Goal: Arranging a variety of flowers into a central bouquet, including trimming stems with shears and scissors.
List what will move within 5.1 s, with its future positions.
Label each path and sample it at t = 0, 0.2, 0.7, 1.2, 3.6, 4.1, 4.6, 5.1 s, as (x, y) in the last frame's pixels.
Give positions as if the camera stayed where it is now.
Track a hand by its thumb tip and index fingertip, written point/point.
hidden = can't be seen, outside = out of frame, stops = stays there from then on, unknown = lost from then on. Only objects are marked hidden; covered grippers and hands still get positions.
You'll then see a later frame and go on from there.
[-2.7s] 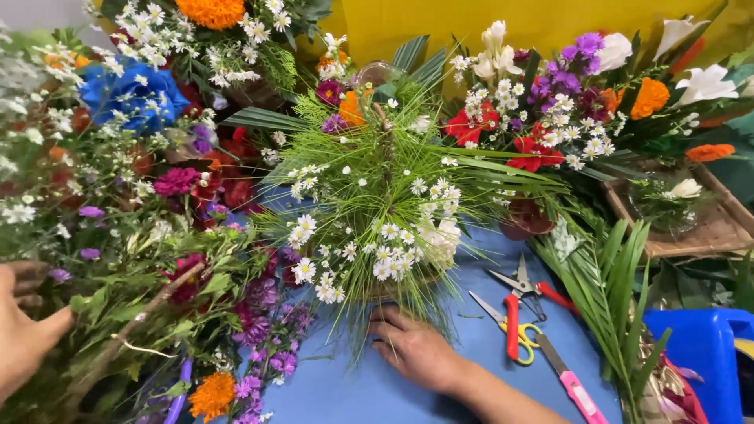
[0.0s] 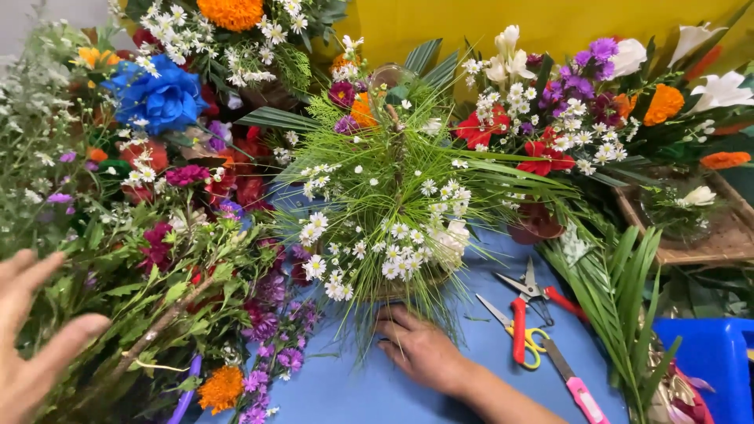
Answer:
leafy green branch with woody stem: (153, 330) (153, 330) (180, 338) (168, 335) hidden hidden (60, 264) (50, 209)
left hand: (104, 320)/(55, 257) (167, 364)/(112, 282) (111, 317)/(136, 294) (63, 260)/(50, 260) unknown

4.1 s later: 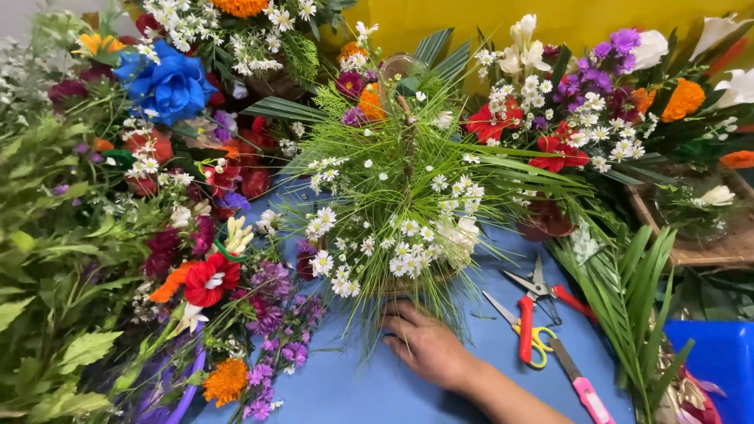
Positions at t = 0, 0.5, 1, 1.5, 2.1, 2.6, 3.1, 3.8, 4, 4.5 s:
leafy green branch with woody stem: hidden (65, 253) (54, 198) (37, 256) (37, 256) (37, 256) (23, 224) (20, 224) (20, 219) outside
magenta chrysanthemum stem: (161, 251) (161, 251) (161, 251) (161, 251) (161, 251) (161, 251) (161, 251) (154, 250) (128, 251) (97, 218)

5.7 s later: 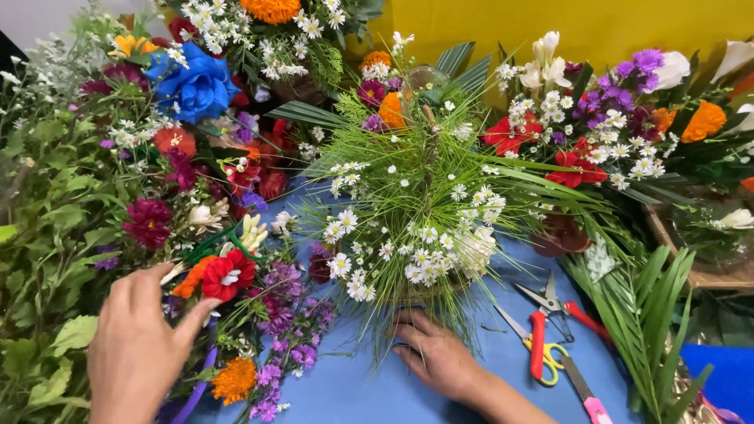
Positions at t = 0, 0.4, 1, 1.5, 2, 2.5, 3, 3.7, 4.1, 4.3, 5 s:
magenta chrysanthemum stem: (147, 221) (147, 221) (147, 221) (147, 221) (125, 212) (205, 221) stops
cream tuberose stalk: (198, 221) (198, 221) (198, 221) (198, 222) (195, 224) (218, 226) (224, 210) (248, 202) (232, 206) (241, 209) (241, 209)
red fabric flower piece with purple band: (229, 276) (213, 270) (233, 276) stops
left hand: (214, 304)/(163, 268) (211, 273)/(191, 255) (190, 282)/(195, 253) (144, 287)/(134, 288) (134, 295)/(126, 252) (161, 290)/(161, 269) (164, 271)/(167, 260) (188, 260)/(191, 249) (174, 263)/(160, 267) (179, 268)/(166, 251) (365, 302)/(351, 266)
right hand: (399, 352)/(394, 333) (398, 351)/(394, 332) (398, 352)/(393, 333) (398, 351)/(392, 333) (398, 352)/(394, 335) (400, 351)/(393, 334) (400, 352)/(392, 334) (395, 375)/(388, 359) (496, 345)/(483, 330) (504, 277)/(505, 263) (463, 259)/(474, 233)

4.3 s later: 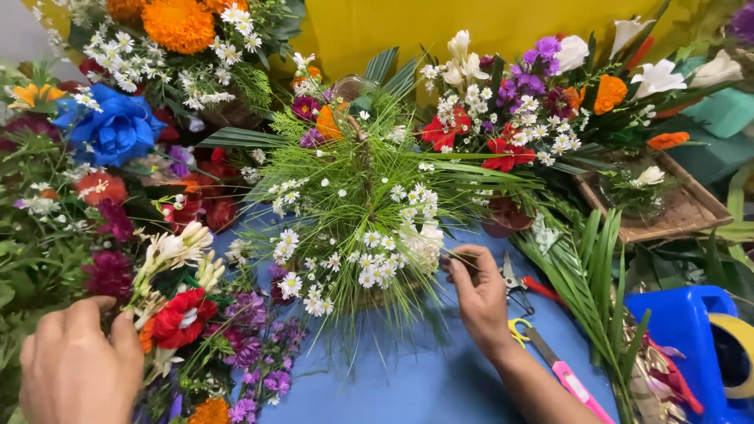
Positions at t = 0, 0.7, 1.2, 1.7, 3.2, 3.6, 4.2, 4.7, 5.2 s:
large white chrysanthemum: (423, 246) (422, 239) (427, 241) (431, 239) (405, 313) (393, 325) (393, 306) (389, 301) (390, 298)
left hand: (117, 327)/(100, 312) (328, 318)/(308, 286) (353, 315)/(309, 342) (357, 312)/(315, 344) (351, 315)/(335, 286) (356, 316)/(318, 342) (357, 317)/(318, 340) (353, 317)/(335, 302) (351, 314)/(347, 287)
right hand: (452, 267)/(451, 253) (413, 257)/(420, 229) (422, 256)/(422, 234) (432, 259)/(432, 238) (387, 305)/(389, 284) (379, 298)/(378, 290) (386, 295)/(384, 280) (380, 292)/(375, 273) (390, 295)/(390, 284)

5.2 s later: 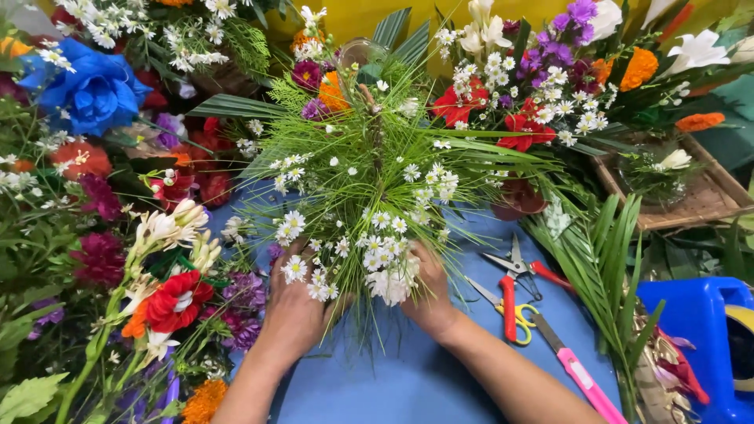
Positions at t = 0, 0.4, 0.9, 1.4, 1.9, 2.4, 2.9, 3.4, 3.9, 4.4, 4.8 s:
large white chrysanthemum: (392, 281) (391, 276) (391, 277) (388, 277) (386, 278) (439, 287) (409, 307) (394, 289) (386, 292) stops
left hand: (352, 296)/(348, 268) (353, 296)/(312, 328) (353, 297)/(327, 284) (351, 296)/(345, 264) (357, 295)/(333, 279) (351, 295)/(343, 268) (355, 295)/(335, 279) (357, 299)/(315, 323) (356, 299)/(313, 326) (352, 299)/(334, 286) (351, 297)/(309, 330)
right hand: (393, 278)/(392, 267) (398, 278)/(401, 256) (394, 279)/(395, 249) (387, 285)/(386, 256) (390, 282)/(389, 265) (415, 284)/(411, 252) (394, 284)/(398, 262) (395, 272)/(395, 256) (404, 276)/(399, 265) (383, 279)/(374, 253) (382, 277)/(371, 250)

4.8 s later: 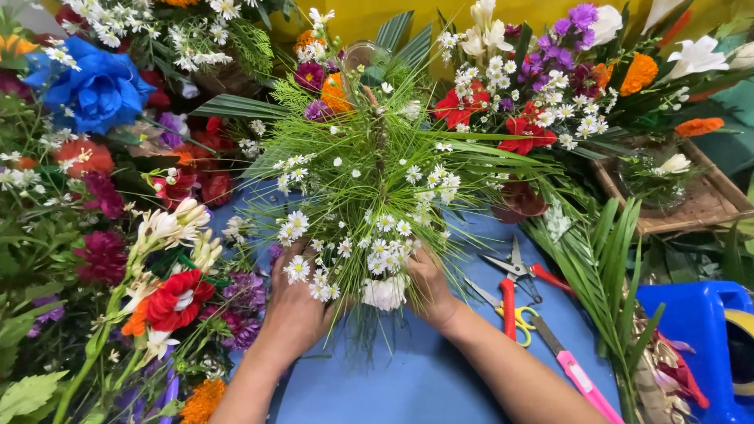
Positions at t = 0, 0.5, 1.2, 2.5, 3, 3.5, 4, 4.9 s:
cream tuberose stalk: (166, 226) (166, 226) (166, 226) (160, 236) (96, 224) (123, 229) (116, 225) (116, 225)
red fabric flower piece with purple band: (179, 300) (179, 300) (179, 300) (179, 300) (179, 300) (179, 300) (179, 300) (115, 294)
left hand: (352, 299)/(310, 331) (354, 301)/(327, 292) (355, 297)/(311, 333) (101, 348)/(82, 337) (40, 363)/(24, 359) (75, 348)/(39, 337) (138, 375)/(116, 368) (136, 376)/(111, 352)
right hand: (383, 279)/(373, 252) (387, 282)/(376, 252) (408, 282)/(404, 255) (449, 306)/(439, 293) stops

